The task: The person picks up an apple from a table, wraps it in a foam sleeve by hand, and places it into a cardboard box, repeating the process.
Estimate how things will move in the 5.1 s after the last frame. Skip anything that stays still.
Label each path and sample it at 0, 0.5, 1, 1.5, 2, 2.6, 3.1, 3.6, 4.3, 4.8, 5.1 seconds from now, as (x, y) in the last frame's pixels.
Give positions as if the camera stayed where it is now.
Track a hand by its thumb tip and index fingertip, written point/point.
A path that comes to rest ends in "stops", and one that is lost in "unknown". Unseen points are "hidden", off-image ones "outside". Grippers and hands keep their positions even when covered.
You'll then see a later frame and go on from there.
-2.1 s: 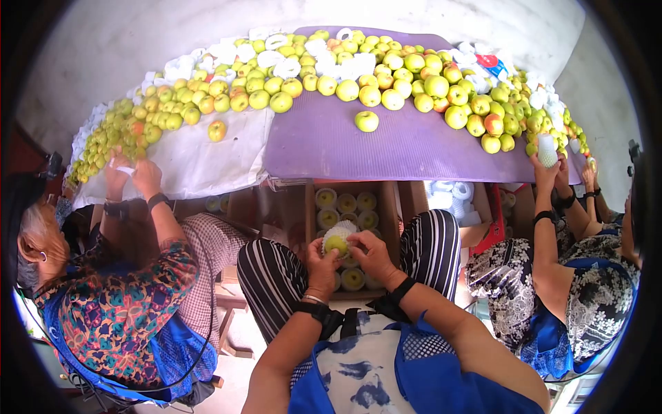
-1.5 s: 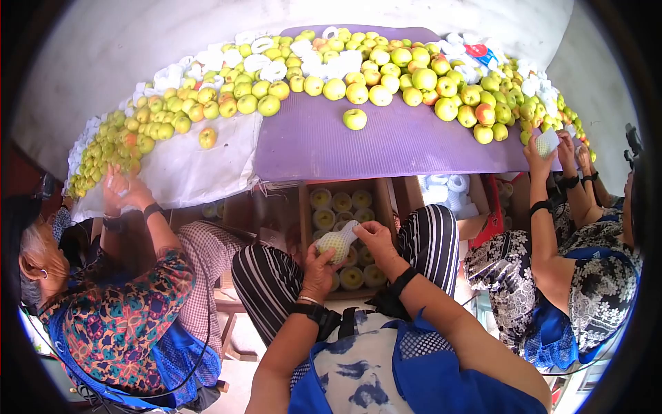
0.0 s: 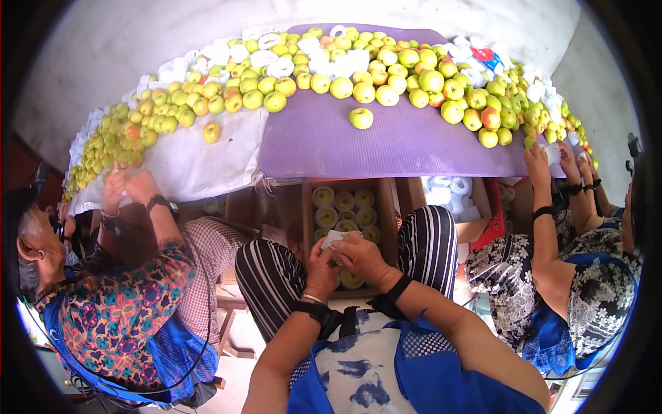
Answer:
yellow-green apple: (333, 245) (331, 236) (339, 244) (345, 254) (331, 244) (328, 254) (339, 265) (363, 208) hidden hidden hidden
white foam net sleeve: (333, 240) (328, 237) (336, 246) (341, 256) (333, 248) (327, 257) (335, 266) (358, 211) hidden hidden hidden
left hand: (337, 250)/(331, 237) (316, 241)/(328, 231) (321, 246)/(331, 229) (328, 248)/(339, 236) (310, 241)/(328, 233) (308, 244)/(328, 236) (324, 250)/(340, 248) (314, 246)/(331, 251) (337, 245)/(342, 247) (342, 247)/(345, 247) (343, 245)/(345, 245)
right hand: (342, 253)/(337, 244) (334, 262)/(331, 257) (355, 241)/(355, 225) (356, 234)/(352, 238) (353, 243)/(349, 238) (349, 256)/(342, 240) (339, 283)/(331, 246) (351, 214)/(364, 196) (342, 217)/(343, 207) stops

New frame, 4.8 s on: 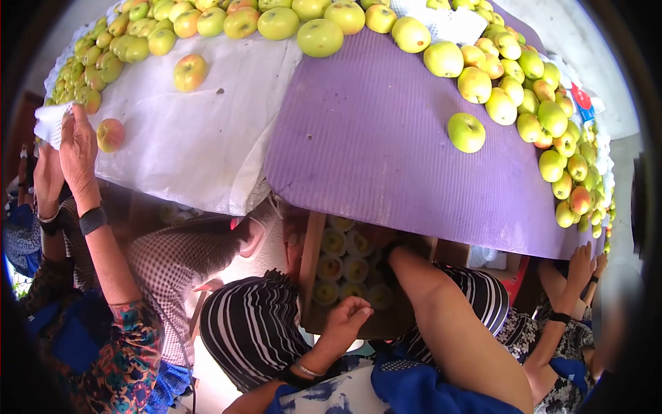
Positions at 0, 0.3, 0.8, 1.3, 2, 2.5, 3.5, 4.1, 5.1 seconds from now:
white foam net sleeve: hidden hidden hidden hidden hidden hidden hidden (449, 342) (361, 320)
left hand: (367, 310)/(370, 307) (370, 310)/(372, 305) (372, 311)/(373, 307) (373, 309)/(372, 305) (375, 310)/(378, 306) (357, 311)/(360, 308) (351, 303)/(351, 302) (359, 334)/(366, 326) (338, 320)/(353, 304)
right hand: (362, 221)/(366, 207) (362, 218)/(367, 205) (363, 216)/(367, 204) (364, 216)/(368, 203) (366, 212)/(372, 200) (436, 358)/(435, 339) (490, 246)/(493, 241) (470, 346)/(462, 341) (382, 320)/(385, 302)

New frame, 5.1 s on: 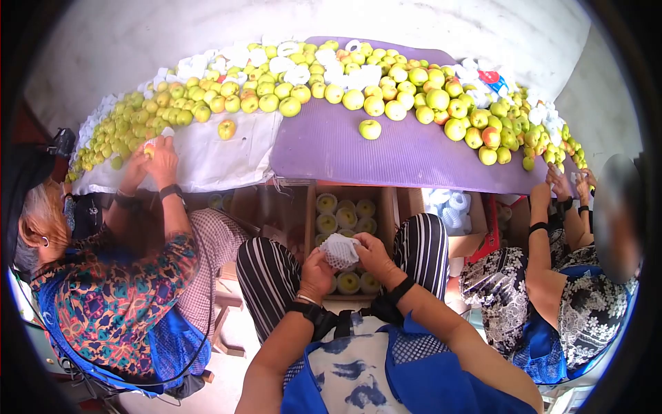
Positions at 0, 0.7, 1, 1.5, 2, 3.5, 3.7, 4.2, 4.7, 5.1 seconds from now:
white foam net sleeve: (339, 252) (340, 250) (335, 256) (329, 254) (330, 266) (342, 255) (340, 257) (327, 253) (335, 248) (334, 244)
left hand: (322, 250)/(331, 240) (342, 257)/(339, 239) (333, 252)/(332, 243) (329, 249)/(331, 240) (314, 243)/(322, 245) (329, 246)/(332, 244) (332, 256)/(336, 248) (316, 245)/(315, 248) (319, 240)/(320, 245) (321, 239)/(322, 242)
right hand: (354, 248)/(353, 235) (361, 239)/(353, 241) (346, 248)/(354, 228) (334, 280)/(329, 278) (327, 281)/(325, 276) (339, 265)/(343, 262) (339, 269)/(345, 264) (341, 263)/(354, 246) (383, 126)/(385, 126) (365, 129)/(364, 123)

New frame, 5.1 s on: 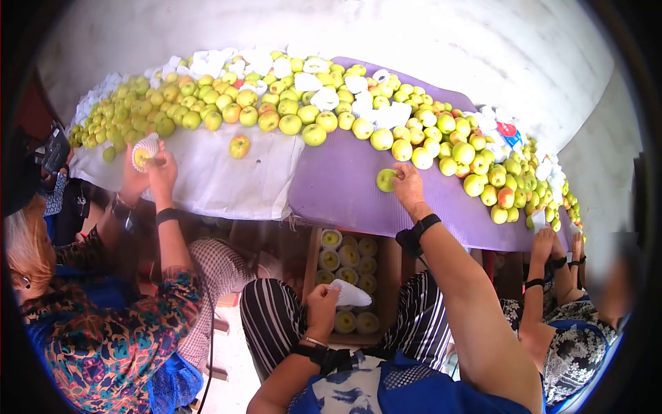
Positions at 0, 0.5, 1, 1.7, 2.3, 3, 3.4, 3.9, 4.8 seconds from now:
white foam net sleeve: (350, 294) (349, 296) (345, 299) (334, 294) (346, 296) (344, 298) (343, 295) (345, 288) (347, 290)
green apple: (388, 180) (380, 187) (374, 282) (352, 314) (357, 297) (347, 300) stops
left hand: (337, 288)/(337, 291) (338, 290)/(338, 293) (336, 293)/(334, 295) (333, 296)/(327, 298) (341, 296)/(338, 295) (350, 301)/(344, 292) (340, 294)/(336, 284) (339, 296)/(334, 284) (346, 298)/(335, 286)
right hand: (394, 177)/(394, 169) (375, 197)/(385, 177) (386, 286)/(374, 264) (361, 316)/(347, 302) (359, 301)/(352, 287) (352, 310)/(352, 290) (359, 293)/(359, 285) (358, 295)/(358, 290) (373, 279)/(376, 272)

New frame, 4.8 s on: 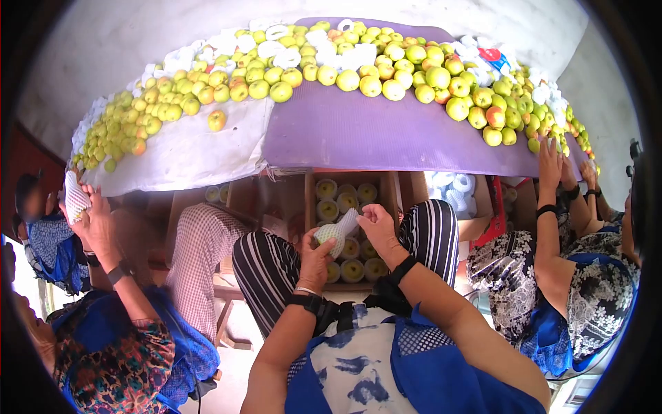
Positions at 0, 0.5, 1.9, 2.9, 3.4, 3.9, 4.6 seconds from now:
white foam net sleeve: (335, 233) (339, 232) (325, 229) (347, 244) (343, 238) (331, 237) (333, 250)
green apple: (329, 240) (332, 240) (326, 234) (351, 240) (343, 233) (331, 231) (335, 247)
left hand: (332, 240)/(321, 230) (328, 238)/(325, 233) (321, 236)/(327, 225) (339, 245)/(338, 228) (332, 244)/(330, 223) (315, 234)/(328, 223) (318, 237)/(331, 231)
right hand: (361, 218)/(364, 211) (351, 224)/(354, 222) (333, 251)/(327, 243) (354, 222)/(351, 221) (355, 221)/(351, 222) (351, 229)/(349, 226) (352, 247)/(346, 216)

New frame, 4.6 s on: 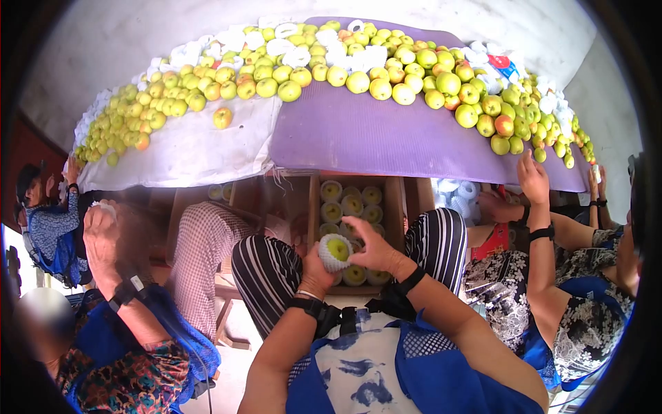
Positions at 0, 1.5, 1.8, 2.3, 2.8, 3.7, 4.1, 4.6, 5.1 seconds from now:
left hand: (320, 241)/(333, 235) (354, 195)/(355, 189) (350, 198)/(351, 193) (356, 203)/(354, 194) (356, 209)/(357, 200) (349, 210)/(349, 211) (329, 223)/(325, 223) (312, 207)/(317, 218) (334, 258)/(338, 263)
right hand: (354, 253)/(349, 222) (373, 187)/(377, 181) (366, 185)/(369, 178) (376, 180)/(379, 172) (542, 163)/(546, 151) (366, 192)/(369, 187) (372, 228)/(375, 226) (366, 215)/(362, 215) (474, 223)/(472, 221)

